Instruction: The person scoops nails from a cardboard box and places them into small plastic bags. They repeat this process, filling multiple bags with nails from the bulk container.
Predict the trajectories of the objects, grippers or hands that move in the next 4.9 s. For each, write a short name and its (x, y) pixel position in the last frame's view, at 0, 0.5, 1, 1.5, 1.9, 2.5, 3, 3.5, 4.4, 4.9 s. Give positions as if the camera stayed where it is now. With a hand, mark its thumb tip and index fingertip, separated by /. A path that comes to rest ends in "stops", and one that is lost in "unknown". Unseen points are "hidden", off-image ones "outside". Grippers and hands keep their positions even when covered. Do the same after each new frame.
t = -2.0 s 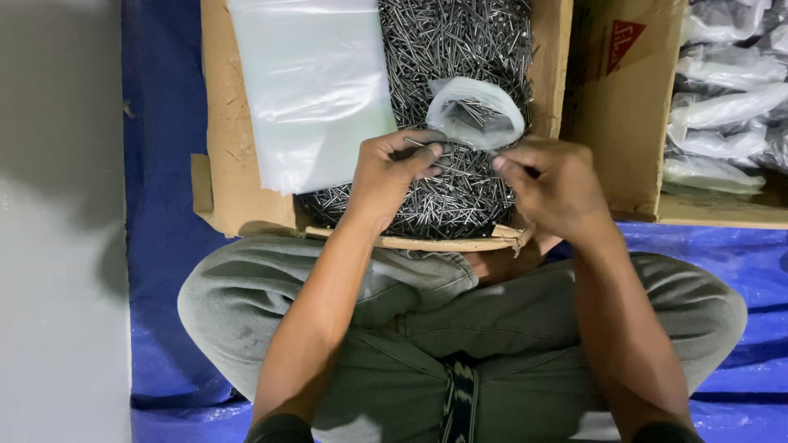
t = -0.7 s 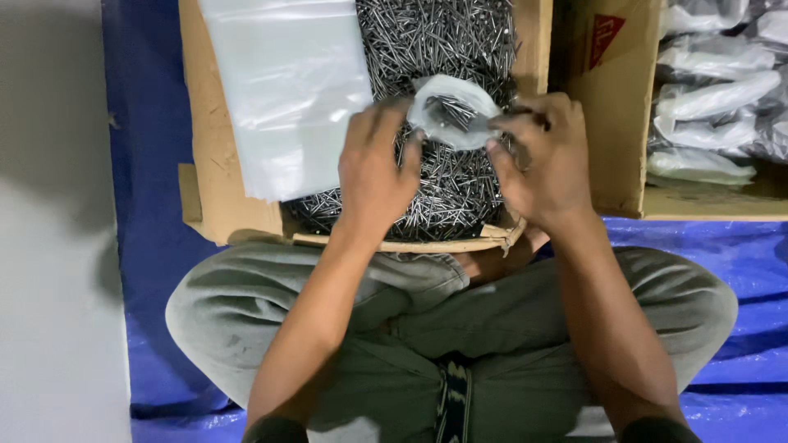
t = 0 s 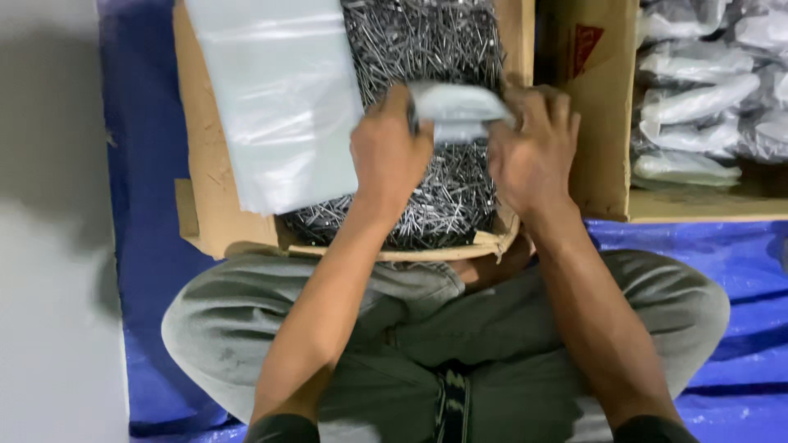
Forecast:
left hand: (426, 123)/(420, 91) (428, 106)/(431, 82) (432, 159)/(444, 139) (439, 225)/(451, 171) (428, 194)/(439, 167) (435, 202)/(455, 162) (439, 191)/(453, 171) (434, 184)/(456, 166) (392, 218)/(429, 192) (444, 211)/(442, 172)
right hand: (485, 122)/(502, 116) (470, 166)/(466, 132) (486, 146)/(487, 109) (484, 146)/(484, 123) (485, 141)/(487, 125) (481, 145)/(486, 126) (475, 145)/(481, 128) (482, 141)/(483, 131) (498, 137)/(495, 131) (498, 164)/(493, 152)

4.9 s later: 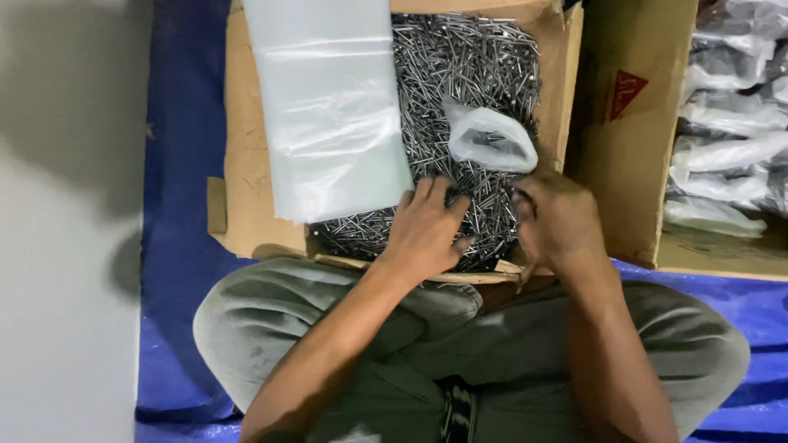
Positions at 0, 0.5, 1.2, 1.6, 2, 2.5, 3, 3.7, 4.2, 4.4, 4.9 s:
small bunch of steel nails: hidden hidden (483, 208) (468, 215) (452, 205) hidden hidden (463, 184) (447, 191) (451, 185) (449, 199)
left hand: (465, 243)/(465, 205) (494, 245)/(478, 212) (471, 216)/(481, 223) (460, 223)/(468, 221) (448, 212)/(458, 207) (451, 187)/(468, 151) (464, 193)/(479, 159) (460, 195)/(479, 183) (445, 181)/(461, 166) (448, 190)/(463, 170) (434, 184)/(457, 170)
right hand: (520, 202)/(516, 190) (513, 183)/(510, 175) (526, 188)/(517, 181) (481, 221)/(476, 216) (500, 200)/(504, 197) (513, 155)/(511, 157) (520, 164)/(517, 160) (516, 163)/(511, 149) (492, 190)/(489, 188) (461, 195)/(462, 193) (487, 171)/(492, 167)

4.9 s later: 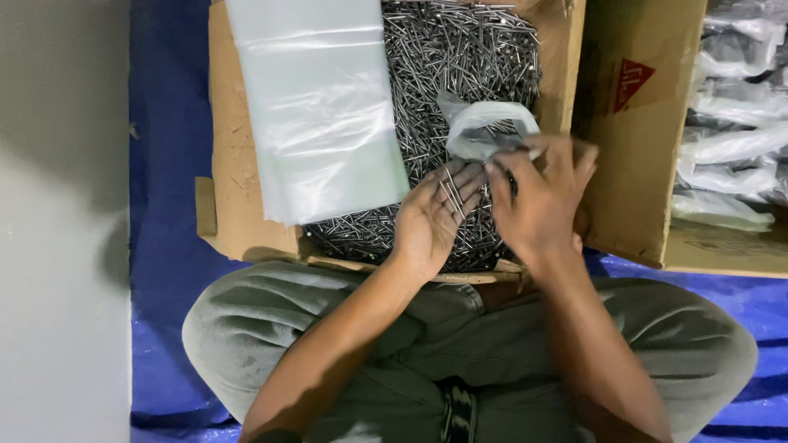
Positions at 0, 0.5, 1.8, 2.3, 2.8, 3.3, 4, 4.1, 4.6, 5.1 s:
small plastic bag with rolled rim: (491, 130) (491, 130) (493, 142) (498, 150) (497, 161) (495, 158) (510, 121) (506, 129) stops
left hand: (435, 176)/(461, 160) (436, 174)/(452, 153) (461, 136)/(458, 119) (465, 142)/(460, 133) (458, 146)/(460, 146) (466, 151)/(450, 136) (467, 105)/(466, 85) (465, 122)/(469, 92) (487, 116)/(491, 99) (479, 164)/(487, 143)
right hand: (493, 162)/(498, 158) (451, 198)/(455, 188) (514, 152)/(539, 127) (538, 147)/(553, 141) (539, 161)/(538, 159) (520, 157)/(539, 145) (558, 131)/(563, 138) (534, 147)/(551, 135) (485, 193)/(486, 164) (502, 189)/(502, 145)

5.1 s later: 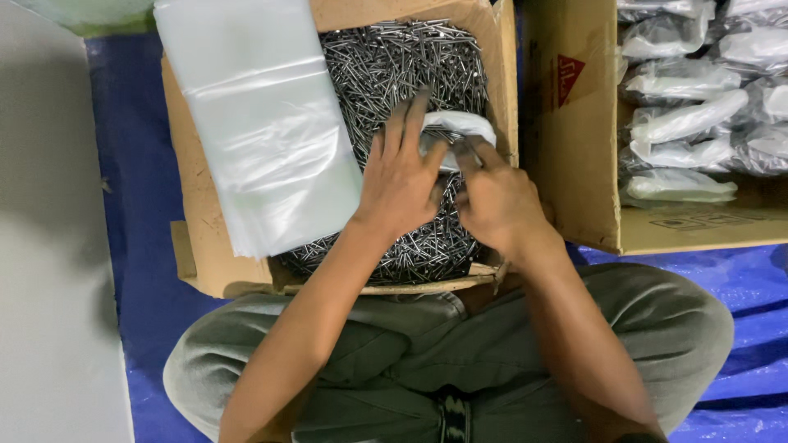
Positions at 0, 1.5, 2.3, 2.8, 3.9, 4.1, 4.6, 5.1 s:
left hand: (434, 175)/(436, 155) (427, 186)/(414, 154) (425, 200)/(432, 162) (421, 261)/(425, 213) (397, 222)/(407, 194) (416, 241)/(423, 203) (423, 240)/(429, 214) (432, 234)/(443, 218)
right hand: (461, 196)/(455, 153) (480, 130)/(495, 119) (470, 166)/(466, 145) (475, 200)/(478, 186) (461, 223)/(456, 212) (455, 233)/(451, 203) (465, 212)/(466, 190) (452, 222)/(443, 208)

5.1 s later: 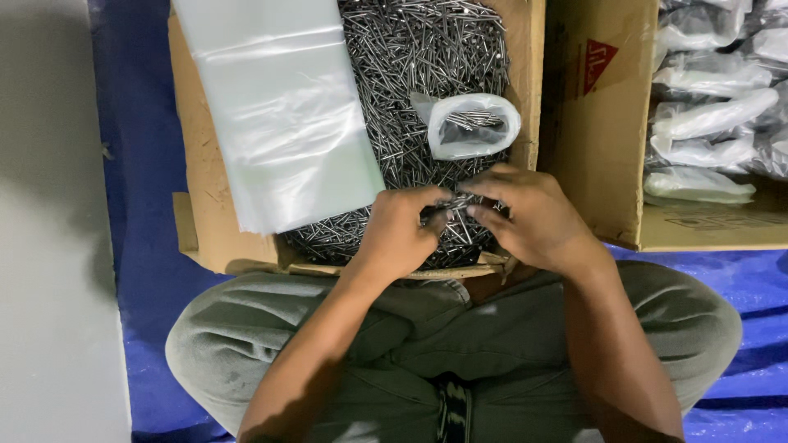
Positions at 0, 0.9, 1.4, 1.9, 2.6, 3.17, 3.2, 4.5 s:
small bunch of steel nails: (452, 204) (449, 196) (457, 196) (455, 197) (478, 122) hidden hidden hidden
small bunch of steel nails: hidden hidden hidden hidden hidden (432, 188) (437, 184) (443, 175)
left hand: (445, 219)/(458, 203) (437, 203)/(449, 190) (445, 208)/(457, 194) (444, 200)/(451, 183) (447, 222)/(440, 184) (440, 200)/(445, 183) (442, 194)/(443, 176) (440, 180)/(446, 157)
right hand: (468, 207)/(459, 192) (471, 221)/(462, 208) (467, 201)/(465, 190) (465, 204)/(453, 192) (491, 134)/(505, 109) (468, 183)/(464, 166) (468, 189)/(461, 172) (461, 190)/(461, 184)

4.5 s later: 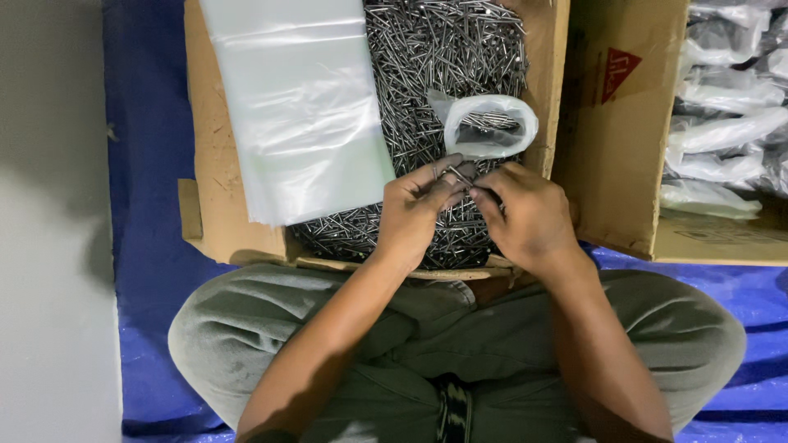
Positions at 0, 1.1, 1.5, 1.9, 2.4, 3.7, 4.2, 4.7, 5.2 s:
small bunch of steel nails: hidden hidden hidden (440, 210) (458, 183) (490, 129) hidden hidden hidden
left hand: (456, 180)/(463, 157) (435, 228)/(446, 192) (427, 230)/(442, 220) (425, 226)/(440, 214) (442, 179)/(447, 170) (460, 239)/(461, 203) (458, 229)/(473, 212) (459, 208)/(469, 198) (449, 198)/(458, 184)
right hand: (477, 191)/(477, 186) (480, 177)/(487, 171) (483, 177)/(489, 172) (481, 187)/(483, 185) (471, 197)/(472, 193) (501, 146)/(512, 136) (497, 149)/(503, 140) (479, 191)/(469, 186) (489, 195)/(487, 187)

